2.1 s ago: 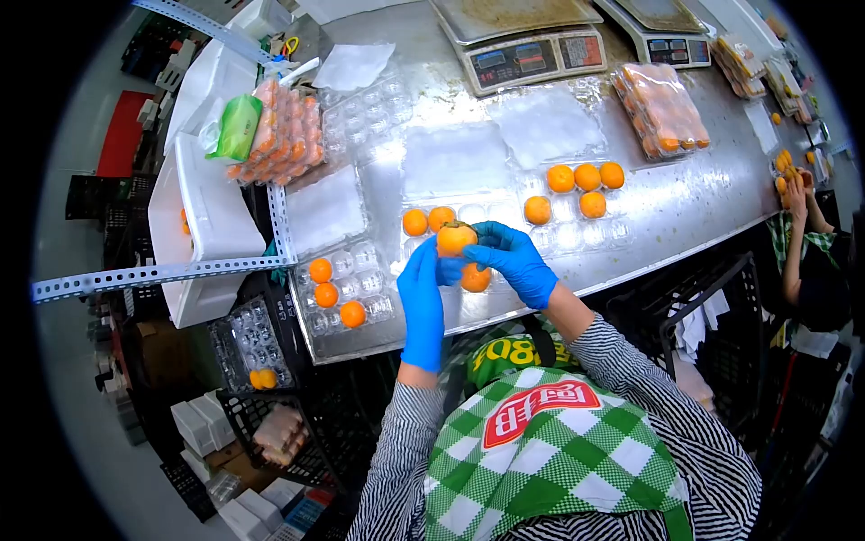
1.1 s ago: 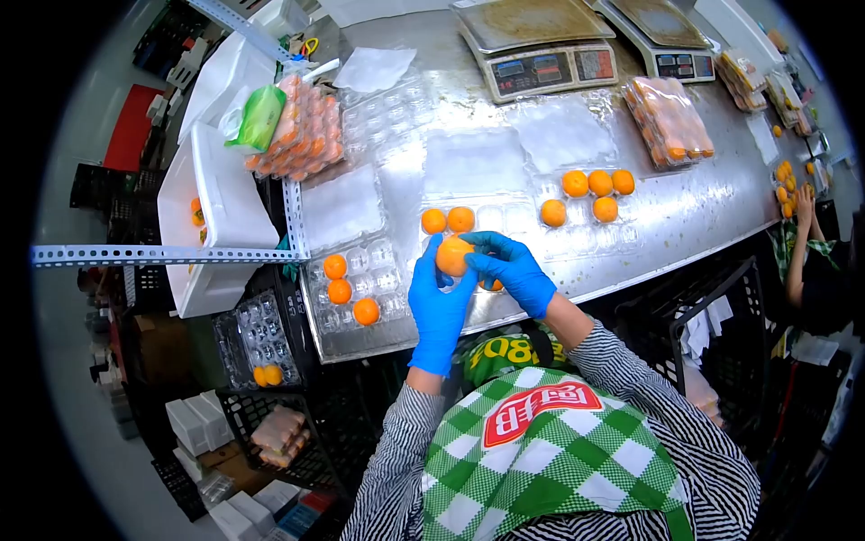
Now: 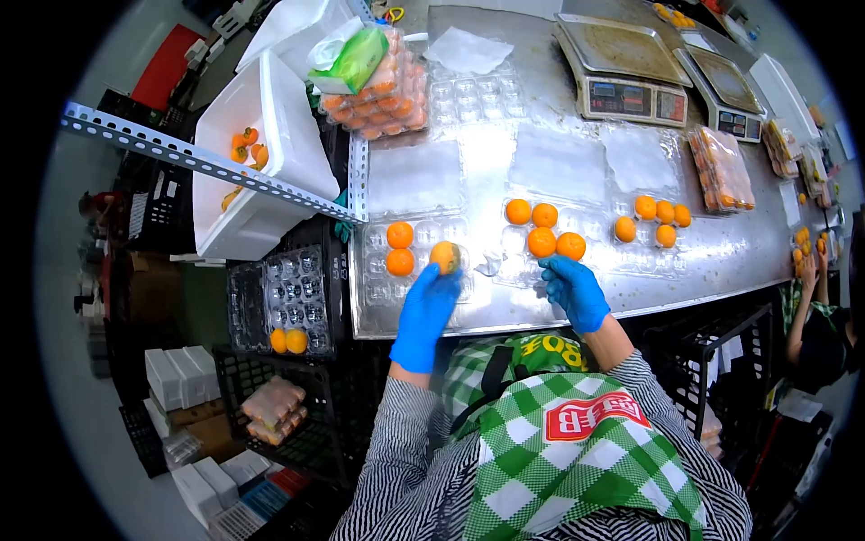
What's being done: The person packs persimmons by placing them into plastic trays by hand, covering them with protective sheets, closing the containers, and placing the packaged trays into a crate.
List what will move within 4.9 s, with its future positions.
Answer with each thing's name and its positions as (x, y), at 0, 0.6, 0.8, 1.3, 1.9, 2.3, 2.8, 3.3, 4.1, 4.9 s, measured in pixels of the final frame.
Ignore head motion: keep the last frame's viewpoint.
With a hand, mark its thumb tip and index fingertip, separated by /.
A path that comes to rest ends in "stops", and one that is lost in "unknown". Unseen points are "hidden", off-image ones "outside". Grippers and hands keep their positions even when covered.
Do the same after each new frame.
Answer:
orange persimmon: (445, 257) (425, 232) stops
orange persimmon: (645, 207) (645, 207) (645, 207) (645, 207) (645, 207) (645, 207) (645, 207) (645, 208) (606, 230) (615, 250)
left hand: (433, 266)/(442, 256) (423, 247)/(422, 216) (424, 247)/(423, 217) (401, 267)/(381, 249) (444, 306)/(431, 271) (435, 303)/(433, 273) (457, 295)/(451, 266) (584, 284)/(586, 258) (608, 243)/(595, 220) (587, 276)/(577, 250)
right hand: (556, 260)/(544, 265) (569, 264)/(557, 266) (575, 265)/(562, 266) (579, 267)/(568, 267) (569, 268)/(557, 270) (571, 273)/(561, 274) (650, 244)/(659, 231) (654, 219)/(649, 195) (612, 255)/(623, 212) (629, 244)/(609, 257)

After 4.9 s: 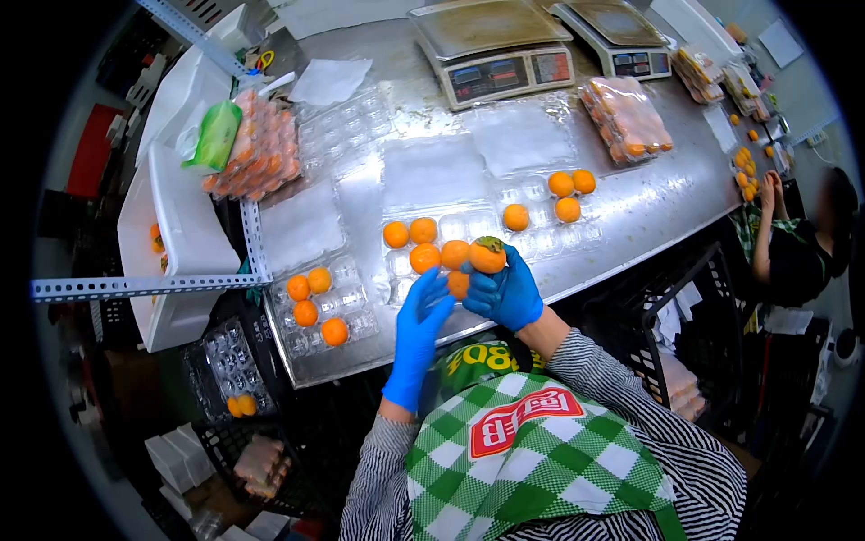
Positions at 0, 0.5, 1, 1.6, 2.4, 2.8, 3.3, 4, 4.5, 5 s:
orange persimmon: (488, 254) (460, 254) (483, 249) (462, 272) (461, 308) (416, 303) (406, 314) (437, 259) (453, 225) (452, 225)
left hand: (448, 298)/(438, 270) (472, 268)/(445, 231) (471, 263)/(464, 242) (437, 279)/(470, 264) (435, 313)/(464, 293) (387, 312)/(418, 295) (382, 316)/(420, 309) (443, 275)/(431, 238) (450, 238)/(461, 209) (451, 241)/(447, 224)
right hand: (501, 244)/(473, 269) (481, 244)/(455, 244) (492, 269)/(479, 224) (468, 303)/(468, 246) (459, 340)/(470, 288) (447, 327)/(454, 286) (408, 340)/(406, 300) (479, 297)/(481, 263) (533, 243)/(538, 217) (514, 224)/(528, 214)

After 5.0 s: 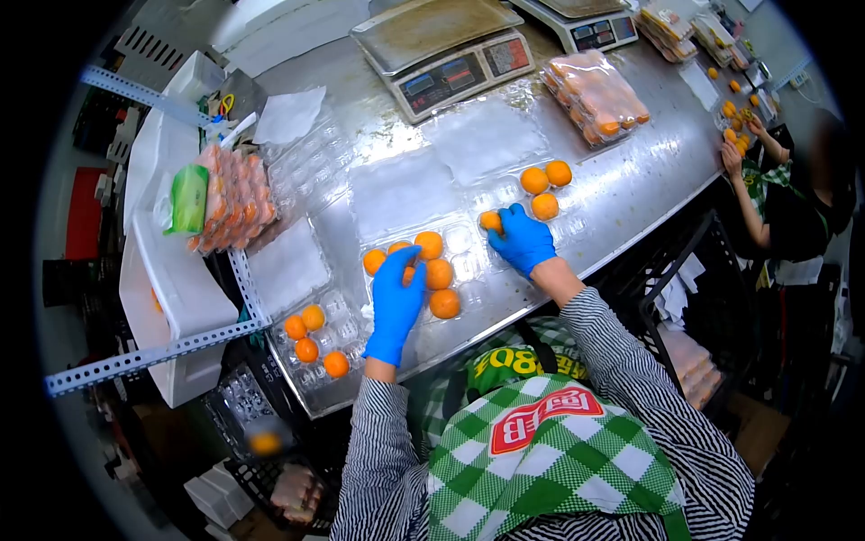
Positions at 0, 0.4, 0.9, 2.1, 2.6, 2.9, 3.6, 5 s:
orange persimmon: (491, 222) (485, 230) (460, 291) (417, 368) (295, 411) (242, 434) (250, 422) (249, 431)
orange persimmon: (545, 206) (545, 206) (545, 206) (545, 206) (545, 206) (545, 206) (545, 206) (454, 277)
left hand: (423, 268)/(417, 250) (450, 293)/(440, 269) (467, 314)/(445, 277) (420, 387)/(391, 361) (306, 411)/(291, 397) (248, 426)/(234, 431) (257, 424)/(247, 417) (453, 323)/(430, 289)
right hand: (489, 233)/(503, 220) (500, 225)/(493, 235) (472, 294)/(460, 272) (429, 384)/(418, 338) (364, 415)/(342, 385) (372, 388)/(361, 373) (482, 284)/(481, 268) (476, 328)/(459, 276)

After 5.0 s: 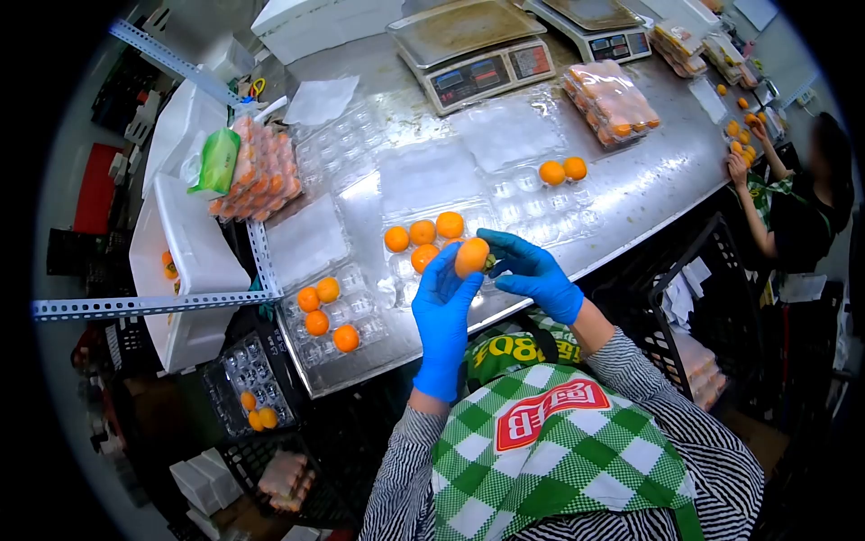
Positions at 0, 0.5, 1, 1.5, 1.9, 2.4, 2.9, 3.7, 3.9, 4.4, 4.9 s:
orange persimmon: (472, 257) (492, 273) (498, 273) (488, 267) (481, 277) (472, 289) (466, 293) (464, 276) (461, 271) (433, 275) (360, 316)
left hand: (476, 277)/(456, 246) (502, 308)/(482, 263) (506, 299)/(478, 261) (499, 285)/(469, 250) (492, 292)/(455, 259) (476, 311)/(441, 280) (470, 315)/(437, 287) (474, 289)/(443, 261) (469, 284)/(438, 255) (402, 284)/(428, 266) (368, 336)/(339, 312)
right hand: (498, 285)/(483, 238) (518, 270)/(488, 266) (522, 267)/(488, 258) (505, 260)/(481, 248) (500, 267)/(464, 267) (486, 284)/(452, 286) (478, 288)/(452, 288) (481, 267)/(457, 267) (476, 263)/(452, 255) (440, 298)/(431, 241) (435, 312)/(426, 280)

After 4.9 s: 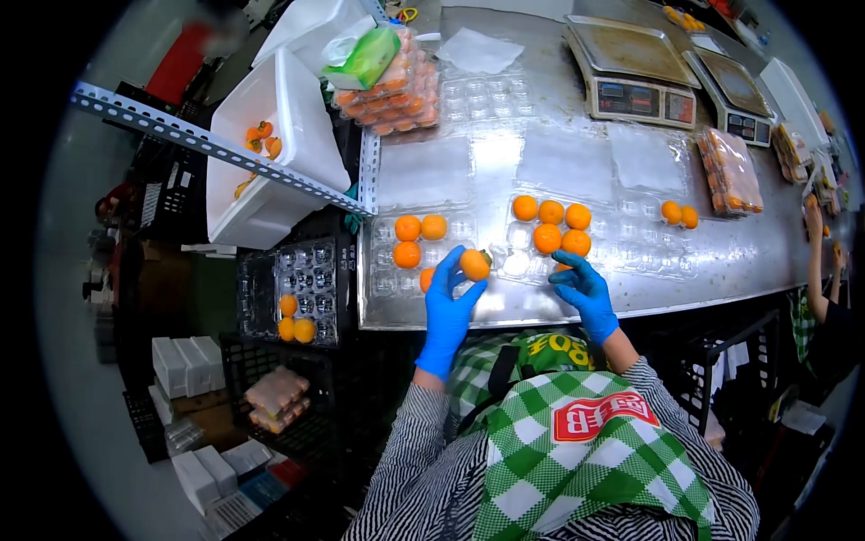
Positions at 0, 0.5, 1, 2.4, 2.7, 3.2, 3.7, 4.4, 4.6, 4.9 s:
orange persimmon: (474, 264) (446, 226) (462, 224) stops
orange persimmon: (688, 216) (688, 216) (688, 216) (702, 213) (690, 210) (649, 223) (602, 232) (621, 243) (631, 242) (641, 236)
left hand: (484, 286)/(462, 251) (448, 241)/(439, 212) (438, 231)/(428, 198) (561, 243)/(556, 220) (667, 234)/(652, 190) (654, 226)/(644, 201) (587, 227)/(609, 222) (595, 235)/(607, 247) (618, 239)/(618, 239) (638, 252)/(632, 228)
right hand: (557, 289)/(559, 256) (557, 307)/(554, 288) (593, 311)/(591, 296) (700, 226)/(705, 203) (704, 222)/(687, 197) (673, 231)/(641, 234) (625, 256)/(609, 249) (632, 260)/(635, 236) (640, 256)/(638, 237) (651, 247)/(639, 232)

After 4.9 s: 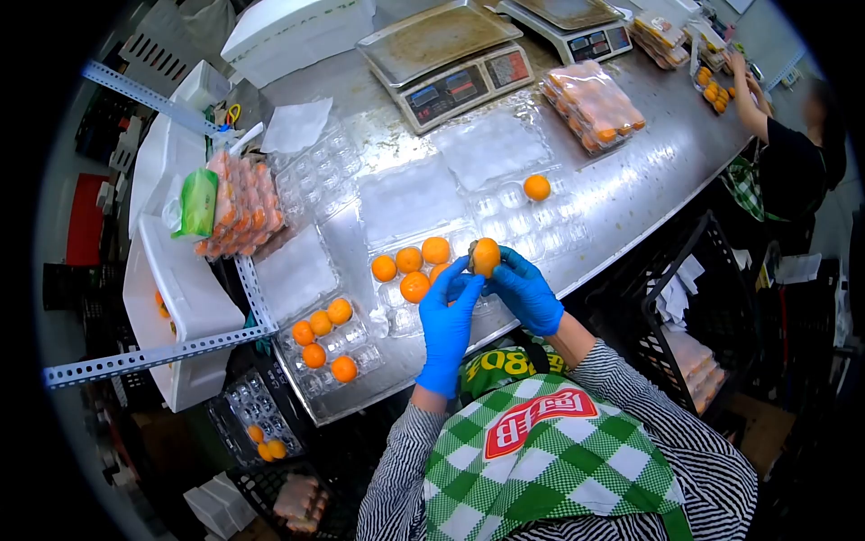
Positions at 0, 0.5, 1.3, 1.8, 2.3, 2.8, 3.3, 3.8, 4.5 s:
orange persimmon: (484, 257) (462, 268) (461, 245) stops
orange persimmon: (537, 188) (537, 188) (537, 188) (537, 188) (537, 188) (534, 183) (504, 224) (460, 305) (473, 330)
left hand: (480, 282)/(466, 258) (458, 287)/(451, 273) (418, 312)/(423, 304) (416, 326)/(422, 319) (432, 319)/(437, 312) (434, 316)/(440, 309) (447, 311)/(446, 296) (449, 324)/(449, 290) (476, 356)/(450, 308)
right hand: (496, 266)/(483, 251) (470, 287)/(471, 257) (454, 261)/(464, 227) (463, 258)/(465, 227) (488, 232)/(496, 206) (526, 191)/(542, 174) (530, 216)/(498, 212) (478, 329)/(465, 281) (482, 355)/(481, 312)

